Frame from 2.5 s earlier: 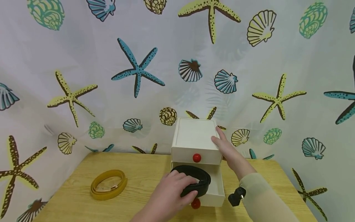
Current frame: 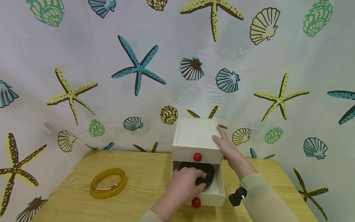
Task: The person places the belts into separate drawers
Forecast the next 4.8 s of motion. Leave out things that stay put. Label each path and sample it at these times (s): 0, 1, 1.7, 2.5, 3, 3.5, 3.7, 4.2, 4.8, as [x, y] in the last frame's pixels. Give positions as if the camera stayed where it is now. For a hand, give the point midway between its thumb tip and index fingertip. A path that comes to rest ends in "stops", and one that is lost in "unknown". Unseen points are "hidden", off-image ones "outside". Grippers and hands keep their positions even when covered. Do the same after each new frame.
left hand: [193, 175] [192, 177] [190, 190] [187, 200] [187, 203] [188, 199] [189, 198] [189, 195] [189, 191]

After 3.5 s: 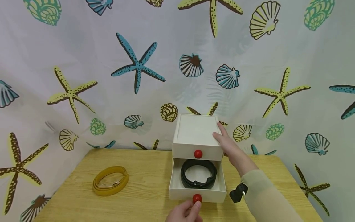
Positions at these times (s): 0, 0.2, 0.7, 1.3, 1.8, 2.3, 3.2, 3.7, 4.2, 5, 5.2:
white drawer with red knob: [197, 190] [198, 190] [198, 190] [198, 188] [198, 182] [198, 178] [197, 172] [196, 170] [197, 169] stops
left hand: [189, 196] [190, 194] [190, 192] [190, 188] [190, 183] [191, 178] [189, 173] [189, 169] [189, 167] stops

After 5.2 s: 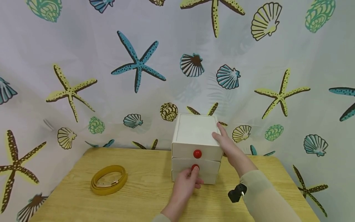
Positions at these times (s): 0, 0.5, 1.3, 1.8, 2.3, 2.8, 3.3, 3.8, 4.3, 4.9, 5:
left hand: [188, 165] [187, 164] [182, 173] [181, 173] [184, 174] [183, 173] stops

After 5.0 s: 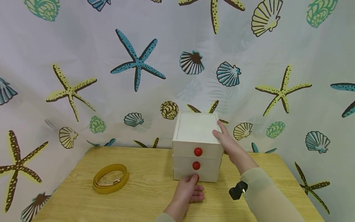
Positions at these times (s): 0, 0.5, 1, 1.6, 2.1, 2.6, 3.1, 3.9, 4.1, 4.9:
white drawer with red knob: [196, 175] [196, 175] [196, 175] [196, 175] [196, 175] [196, 176] [196, 177] [195, 179] [195, 180] [195, 184]
left hand: [187, 169] [186, 170] [186, 170] [186, 170] [186, 170] [186, 171] [186, 172] [186, 176] [186, 176] [187, 181]

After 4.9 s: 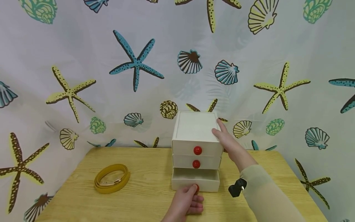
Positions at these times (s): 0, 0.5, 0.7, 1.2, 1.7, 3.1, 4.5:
white drawer with red knob: [196, 182] [196, 184] [196, 185] [196, 188] [197, 190] [197, 195] [197, 194]
left hand: [187, 179] [187, 183] [188, 184] [188, 190] [190, 193] [190, 204] [179, 203]

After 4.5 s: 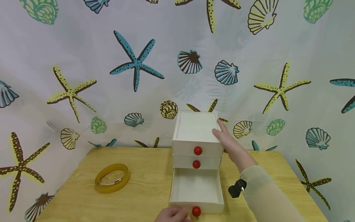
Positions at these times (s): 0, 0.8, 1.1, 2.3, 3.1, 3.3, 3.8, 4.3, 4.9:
left hand: [179, 203] [157, 194] [152, 188] [138, 172] [130, 167] [129, 167] [127, 166] [122, 166] [122, 171]

